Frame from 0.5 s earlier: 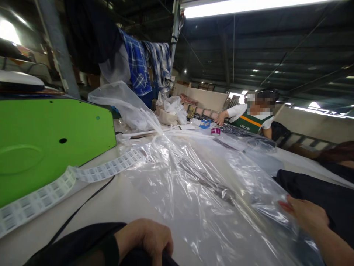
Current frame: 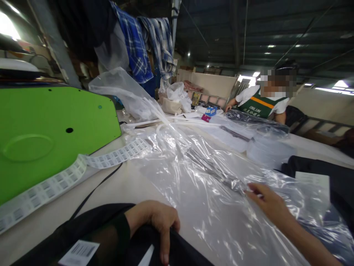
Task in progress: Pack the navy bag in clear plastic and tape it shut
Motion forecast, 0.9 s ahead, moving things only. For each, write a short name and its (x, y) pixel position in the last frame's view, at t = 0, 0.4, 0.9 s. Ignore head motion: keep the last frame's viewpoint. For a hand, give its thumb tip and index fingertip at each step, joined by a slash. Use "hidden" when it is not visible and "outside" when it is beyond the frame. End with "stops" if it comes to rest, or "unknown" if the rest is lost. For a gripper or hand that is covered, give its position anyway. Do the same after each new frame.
left hand: outside/(171, 248) outside/(171, 250) (185, 201)/(191, 182)

